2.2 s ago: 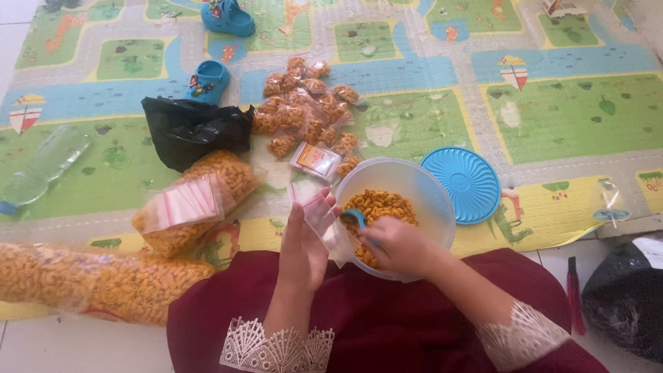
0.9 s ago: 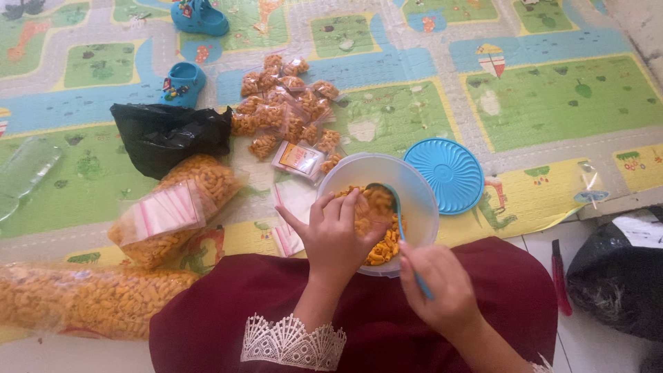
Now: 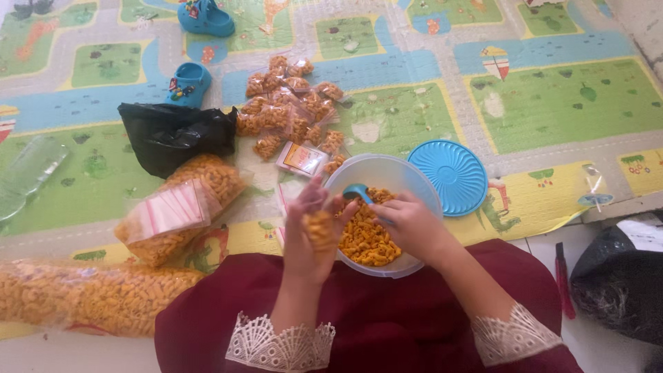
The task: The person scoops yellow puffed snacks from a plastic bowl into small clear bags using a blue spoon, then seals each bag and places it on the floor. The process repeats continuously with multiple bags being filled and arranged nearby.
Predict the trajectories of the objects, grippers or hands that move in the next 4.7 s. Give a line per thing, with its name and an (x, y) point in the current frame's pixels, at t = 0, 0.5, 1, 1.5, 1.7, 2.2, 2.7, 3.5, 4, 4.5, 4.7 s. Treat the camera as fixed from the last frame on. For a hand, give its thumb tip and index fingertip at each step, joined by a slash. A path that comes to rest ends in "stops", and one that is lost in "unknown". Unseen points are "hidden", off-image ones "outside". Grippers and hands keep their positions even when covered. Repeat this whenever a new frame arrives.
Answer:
blue plastic spoon: (371, 204) (393, 242) (448, 213) (428, 216) (411, 222) (401, 216) (419, 229) (399, 244) stops
small clear zip bag: (321, 226) (313, 220) (363, 201) (375, 207) (377, 203) (369, 198) (374, 208) (387, 205) (410, 191) (412, 203) (408, 204)
left hand: (297, 199)/(320, 175) (324, 204)/(309, 178) (393, 209)/(363, 188) (400, 212)/(371, 195) (402, 212)/(369, 206) (392, 201)/(375, 188) (401, 210)/(381, 194) (365, 211)/(359, 175) (373, 201)/(380, 204) (396, 224)/(387, 189) (389, 209)/(393, 194)
right hand: (377, 222)/(369, 206) (408, 249)/(404, 241) (469, 214)/(457, 210) (444, 239)/(443, 223) (416, 257)/(417, 244) (405, 267)/(407, 250) (417, 235)/(418, 224) (414, 208)/(417, 200) (445, 181)/(448, 178) (443, 186)/(448, 183) (437, 190)/(441, 187)

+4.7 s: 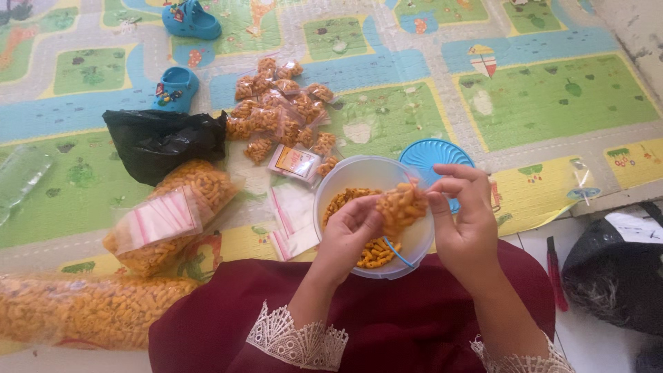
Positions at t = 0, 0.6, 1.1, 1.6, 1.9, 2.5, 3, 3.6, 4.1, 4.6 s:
small clear zip bag: (400, 206) (377, 216) (376, 230) (374, 228) (375, 226) (378, 234) (381, 237) (392, 230) (391, 236) (397, 224)
left hand: (380, 212)/(385, 195) (365, 212)/(367, 191) (370, 220)/(374, 219) (364, 219)/(363, 215) (361, 217)/(359, 215) (370, 219)/(368, 221) (381, 227)/(381, 226) (343, 207)/(344, 204) (381, 233)/(367, 217) (395, 239)/(390, 209)
right hand: (428, 192)/(432, 189) (393, 221)/(393, 214) (384, 216)/(387, 213) (393, 220)/(395, 217) (400, 222)/(402, 215) (391, 229)/(396, 223) (388, 232)/(394, 226) (418, 218)/(421, 215) (413, 229)/(417, 226) (423, 219)/(425, 220)

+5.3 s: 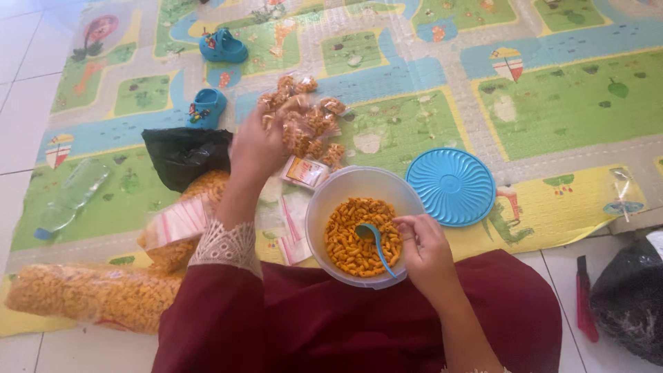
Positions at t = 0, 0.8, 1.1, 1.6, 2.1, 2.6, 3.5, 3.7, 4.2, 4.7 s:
blue plastic spoon: (377, 243) (377, 243) (377, 243) (377, 243) (377, 243) (377, 243) (377, 243) (377, 243) (377, 243) (367, 232)
small clear zip bag: hidden (282, 196) (334, 225) (344, 225) (360, 235) (355, 221) (350, 251) (350, 251) (356, 261) (296, 226)
left hand: (279, 117)/(263, 103) (275, 196)/(273, 198) (345, 249)/(341, 244) (358, 253)/(352, 251) (351, 244)/(342, 244) (353, 247)/(329, 224) (336, 234)/(340, 232) (337, 251)/(332, 223) (357, 261)/(356, 236) (296, 226)/(286, 197)
right hand: (403, 226)/(399, 222) (391, 233)/(392, 226) (355, 255)/(363, 243) (369, 256)/(366, 254) (371, 249)/(382, 257) (380, 249)/(372, 233) (367, 273)/(364, 237) (368, 269)/(364, 235) (363, 267)/(355, 250) (388, 247)/(387, 242)

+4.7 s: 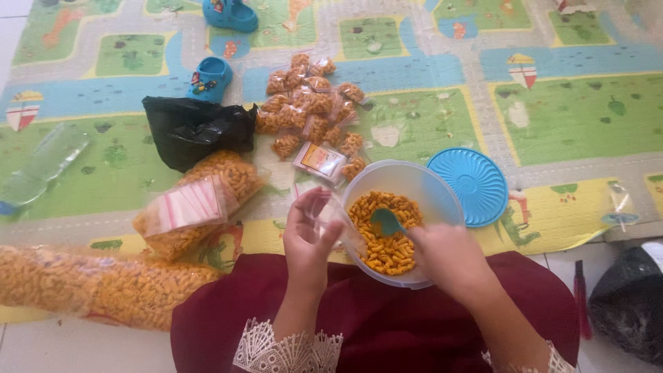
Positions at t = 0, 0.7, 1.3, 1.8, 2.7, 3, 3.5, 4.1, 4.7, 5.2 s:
blue plastic spoon: (399, 228) (383, 254) (472, 235) (433, 226) (420, 241) (449, 242) (496, 228) (426, 236) (414, 223) (421, 244)
small clear zip bag: (337, 220) (338, 220) (382, 223) (390, 216) (357, 224) (365, 214) (394, 220) (395, 218) (380, 224) (364, 208)
left hand: (342, 220)/(322, 188) (333, 215)/(327, 189) (401, 236)/(375, 202) (409, 223)/(380, 196) (350, 201)/(344, 181) (371, 177)/(365, 170) (424, 237)/(395, 203) (418, 227)/(390, 202) (409, 226)/(383, 188) (394, 209)/(364, 171)
right hand: (414, 244)/(412, 239) (401, 270)/(391, 260) (507, 241)/(496, 235) (423, 277)/(425, 264) (424, 255)/(421, 247) (478, 243)/(468, 237) (547, 249)/(532, 243) (432, 290)/(435, 277) (413, 238)/(412, 224) (442, 248)/(437, 240)

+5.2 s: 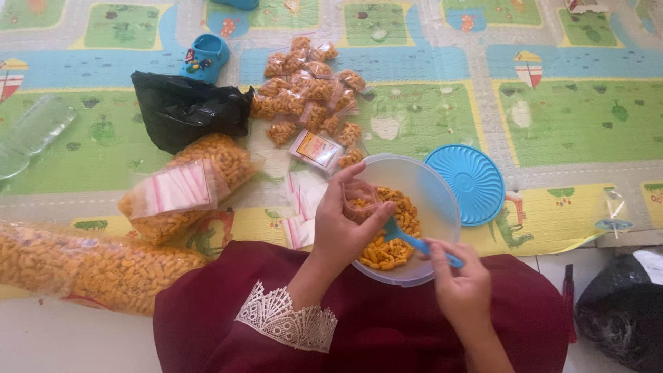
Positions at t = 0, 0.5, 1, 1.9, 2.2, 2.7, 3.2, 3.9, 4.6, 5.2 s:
blue plastic spoon: (414, 242) (452, 235) (447, 213) (384, 192) stops
small clear zip bag: (359, 204) (379, 213) (383, 213) (398, 212) (391, 232) (386, 251) (381, 247) (383, 237) (395, 246) (385, 255)
left hand: (390, 207)/(362, 165) (403, 223)/(380, 176) (406, 227)/(382, 176) (379, 210)/(371, 175) (401, 260)/(397, 215) (395, 265)/(394, 251) (391, 261)/(384, 244) (399, 255)/(394, 221) (396, 226)/(401, 218) (392, 271)/(393, 251)
right hand: (435, 248)/(430, 239) (475, 262)/(479, 249) (478, 224)/(472, 217) (409, 220)/(412, 214) (417, 234)/(418, 231) (416, 264)/(414, 248) (411, 251)/(412, 240) (412, 248)/(414, 239) (414, 237)/(412, 230) (412, 272)/(405, 263)

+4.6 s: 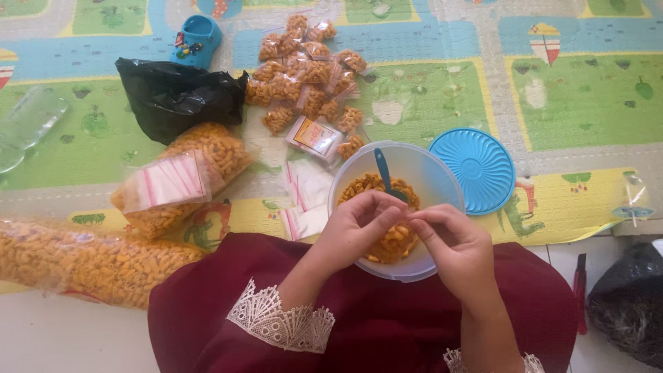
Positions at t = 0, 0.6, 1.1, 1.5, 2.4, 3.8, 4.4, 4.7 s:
small clear zip bag: (395, 234) (386, 243) (388, 230) (400, 222) (397, 216) (399, 224) stops
left hand: (395, 214)/(402, 206) (391, 260)/(394, 239) (398, 249)/(393, 221) (402, 250)/(392, 177) (388, 202)/(386, 205) (394, 215)/(389, 211) (393, 218)/(392, 216) (392, 216)/(388, 212)
right hand: (415, 225)/(413, 218) (415, 260)/(408, 251) (436, 237)/(440, 220) (423, 226)/(423, 221) (408, 246)/(422, 196) (413, 226)/(417, 211) (415, 223)/(419, 217) (422, 220)/(427, 218)

